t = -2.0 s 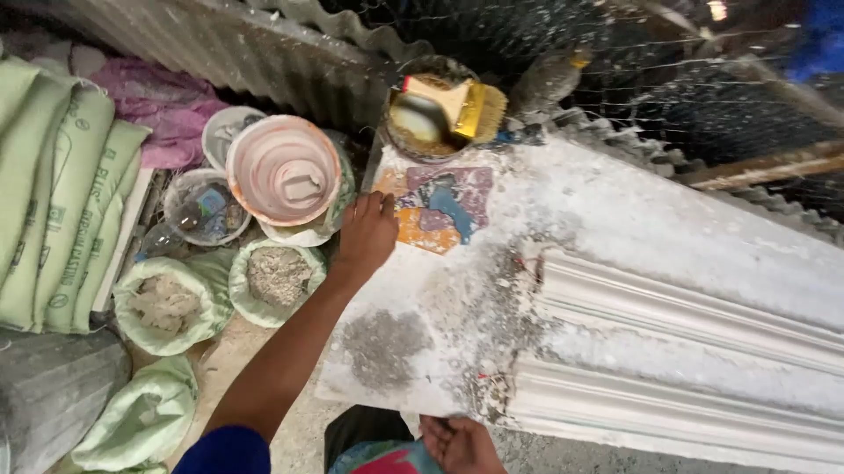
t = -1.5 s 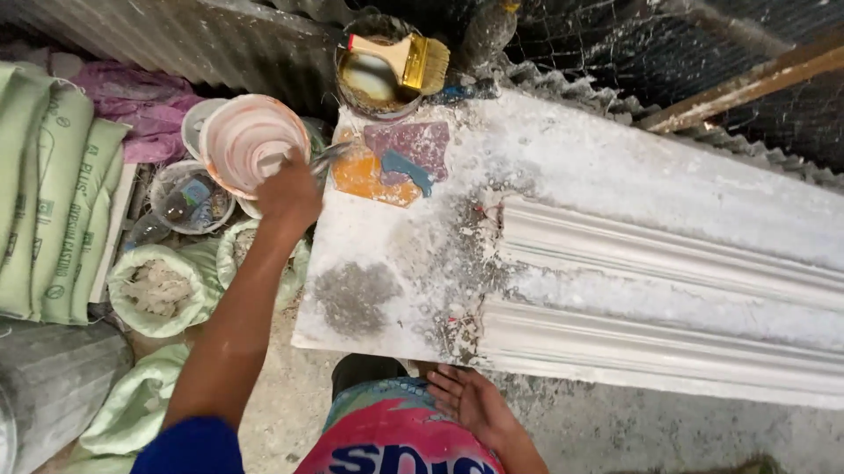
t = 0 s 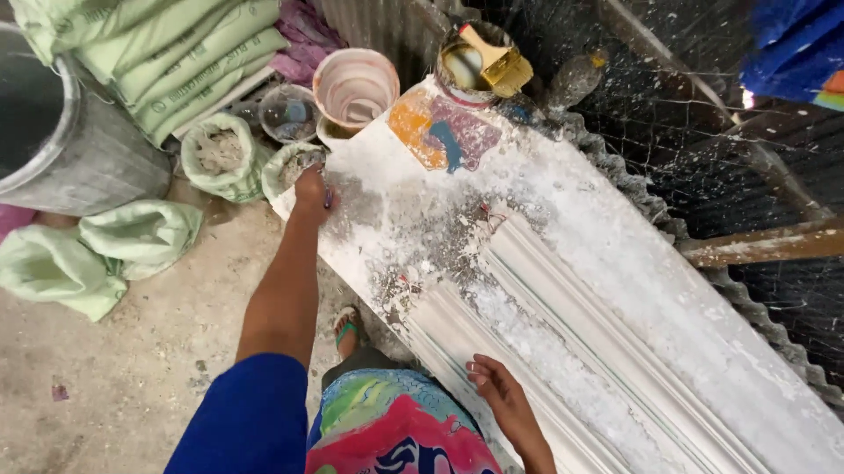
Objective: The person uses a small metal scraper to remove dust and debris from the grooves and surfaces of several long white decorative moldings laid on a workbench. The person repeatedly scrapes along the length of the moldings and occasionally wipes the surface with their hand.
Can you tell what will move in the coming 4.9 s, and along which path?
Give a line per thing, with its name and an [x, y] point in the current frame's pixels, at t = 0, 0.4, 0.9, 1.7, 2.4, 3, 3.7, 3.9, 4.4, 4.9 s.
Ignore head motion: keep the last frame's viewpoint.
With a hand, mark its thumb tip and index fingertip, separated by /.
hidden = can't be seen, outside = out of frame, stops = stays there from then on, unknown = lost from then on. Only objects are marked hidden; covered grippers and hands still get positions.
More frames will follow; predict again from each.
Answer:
small metal scraper with purple handle: [326, 195] [351, 241] [337, 275] [283, 345] [384, 320] [394, 317] [387, 310] [387, 310] [396, 306] [418, 299]
left hand: [315, 167]/[322, 164] [345, 235]/[357, 237] [328, 312]/[333, 270] [289, 354]/[294, 330] [368, 344]/[376, 322] [385, 339]/[387, 323] [365, 336]/[376, 315] [367, 330]/[379, 310] [381, 325]/[390, 309] [416, 322]/[407, 321]
right hand: [479, 374]/[472, 358] [444, 339]/[441, 325] [424, 290]/[424, 277] [415, 279]/[413, 271] [414, 287]/[412, 283] [422, 293]/[420, 288] [431, 300]/[424, 296] [433, 304]/[426, 302] [437, 309]/[432, 306] [428, 300]/[432, 301]

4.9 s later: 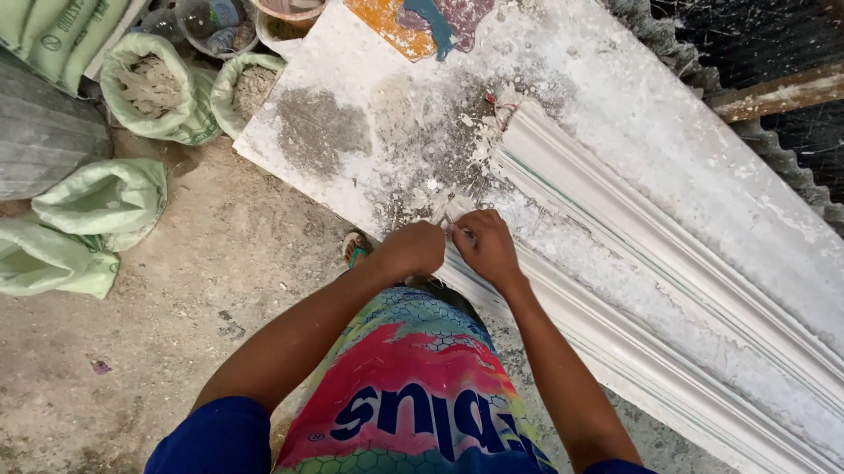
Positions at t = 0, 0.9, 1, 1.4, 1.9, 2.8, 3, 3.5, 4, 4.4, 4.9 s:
small metal scraper with purple handle: [438, 230] [424, 244] [422, 241] [422, 212] [446, 220] [419, 207] [405, 211] [385, 256] [417, 229] [413, 202] [254, 82]
left hand: [441, 256]/[430, 255] [435, 249]/[426, 248] [447, 240]/[436, 239] [434, 215]/[421, 224] [437, 250]/[426, 257] [425, 209]/[418, 219] [399, 229]/[403, 217] [368, 287]/[390, 269] [398, 262]/[418, 238] [396, 233]/[410, 207] [268, 113]/[252, 94]
right hand: [449, 230]/[453, 230] [460, 235]/[469, 220] [460, 235]/[469, 220] [462, 236]/[469, 221] [458, 238]/[468, 222] [460, 237]/[469, 223] [463, 237]/[472, 222] [469, 240]/[477, 226] [467, 240]/[476, 227] [462, 241]/[471, 228] [461, 246]/[473, 227]

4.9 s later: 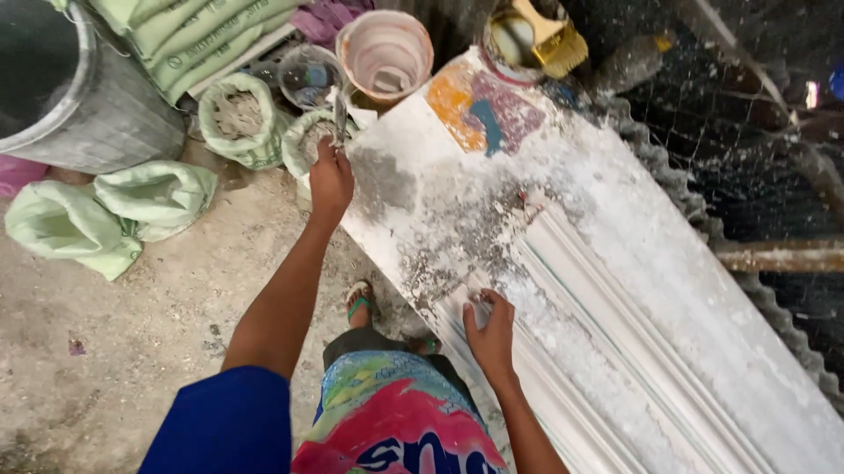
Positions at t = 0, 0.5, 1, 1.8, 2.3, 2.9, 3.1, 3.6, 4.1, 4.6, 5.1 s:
small metal scraper with purple handle: [339, 129] [353, 152] [377, 206] [336, 218] [329, 230] [434, 225] [462, 244] [500, 237] [511, 233] [518, 218] [496, 228]
left hand: [341, 154]/[333, 137] [351, 160]/[353, 142] [383, 197]/[368, 174] [327, 256]/[336, 224] [317, 260]/[331, 233] [425, 247]/[435, 231] [469, 249]/[473, 233] [494, 251]/[491, 236] [494, 253]/[494, 244] [505, 235]/[500, 242] [475, 240]/[482, 231]
right hand: [469, 307]/[484, 293] [490, 321]/[502, 304] [473, 299]/[479, 281] [367, 288]/[367, 300] [419, 333]/[417, 323] [470, 376]/[461, 367] [481, 383]/[474, 377] outside/[524, 463] outside [529, 197]/[531, 205] [520, 196]/[528, 215]

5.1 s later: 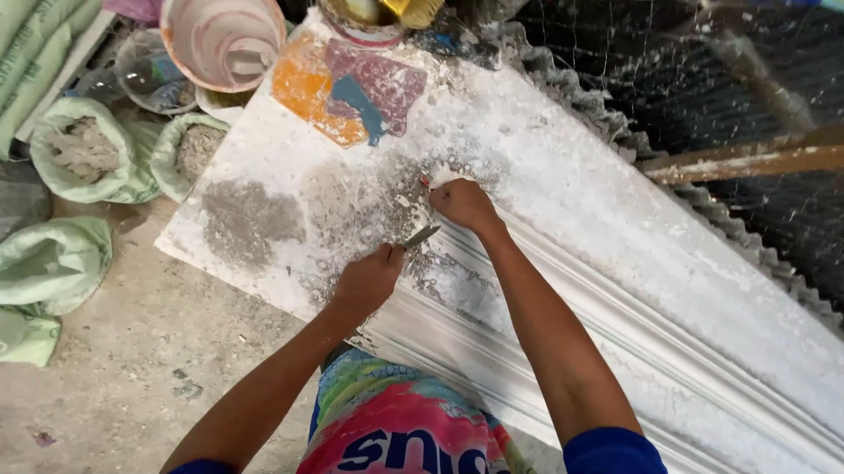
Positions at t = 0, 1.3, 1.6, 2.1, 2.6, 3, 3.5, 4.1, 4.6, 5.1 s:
small metal scraper with purple handle: [410, 244] [436, 200] [446, 208] [456, 191] [415, 218] [396, 242] [423, 208] [432, 175] [344, 200] [189, 173]
left hand: [390, 266]/[397, 251] [434, 210]/[419, 221] [436, 228]/[426, 236] [461, 204]/[449, 203] [402, 244]/[409, 219] [378, 283]/[395, 254] [407, 243]/[421, 218] [411, 204]/[433, 185] [345, 230]/[335, 206] [184, 184]/[180, 163]
right hand: [429, 196]/[445, 211] [478, 202]/[481, 200] [475, 205]/[477, 204] [468, 211]/[471, 208] [467, 207]/[469, 203] [469, 205]/[471, 202] [468, 203]/[470, 204] [468, 203]/[470, 201] [470, 200]/[477, 190] [488, 232]/[489, 216]

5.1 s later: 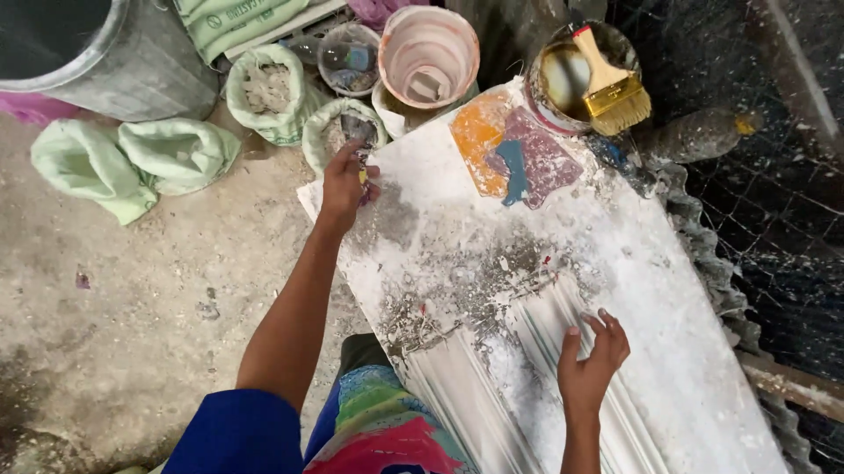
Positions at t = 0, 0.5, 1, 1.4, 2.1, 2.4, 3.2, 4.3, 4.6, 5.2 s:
small metal scraper with purple handle: [359, 149] [365, 189] [344, 151] [432, 244] [578, 444] [619, 465] [644, 404] [627, 359] [625, 349] [596, 334]
left hand: [351, 155]/[356, 138] [361, 199]/[378, 194] [339, 188]/[336, 163] [405, 275]/[420, 235] outside outside/[616, 457] [612, 394]/[624, 387] [633, 375]/[638, 360] [610, 359]/[619, 343] [581, 330]/[606, 342]
right hand: [577, 331]/[584, 318] [594, 373]/[600, 364] [584, 375]/[589, 364] [547, 383]/[551, 370] outside/[568, 442] outside/[627, 463] [656, 429]/[647, 405] [621, 402]/[637, 379] outside outside

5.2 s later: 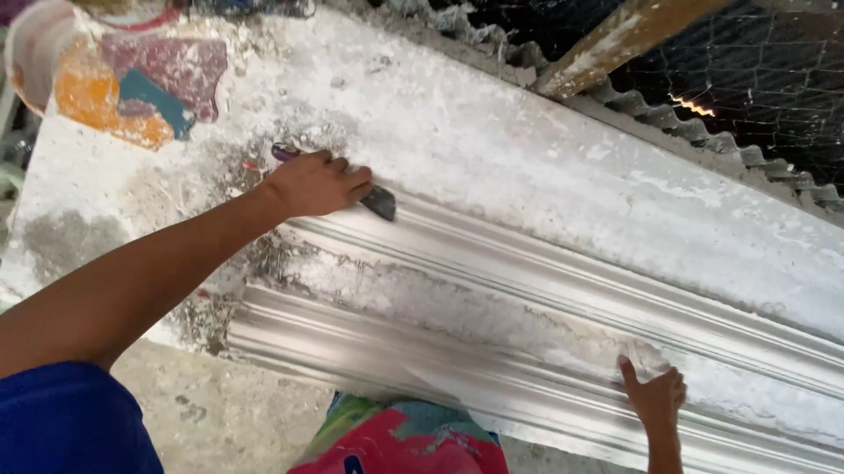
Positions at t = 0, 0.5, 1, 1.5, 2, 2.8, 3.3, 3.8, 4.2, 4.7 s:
small metal scraper with purple handle: [348, 187] [388, 206] [476, 232] [670, 294] [759, 322] outside outside outside outside outside
left hand: [330, 195]/[366, 185] [387, 217]/[398, 202] [474, 237]/[482, 233] [673, 298]/[670, 289] [755, 328]/[758, 325] outside outside outside outside outside
right hand: [621, 360]/[667, 371] [617, 351]/[671, 357] [618, 349]/[667, 352] [604, 351]/[647, 346] [791, 407]/[829, 410] outside outside outside outside outside

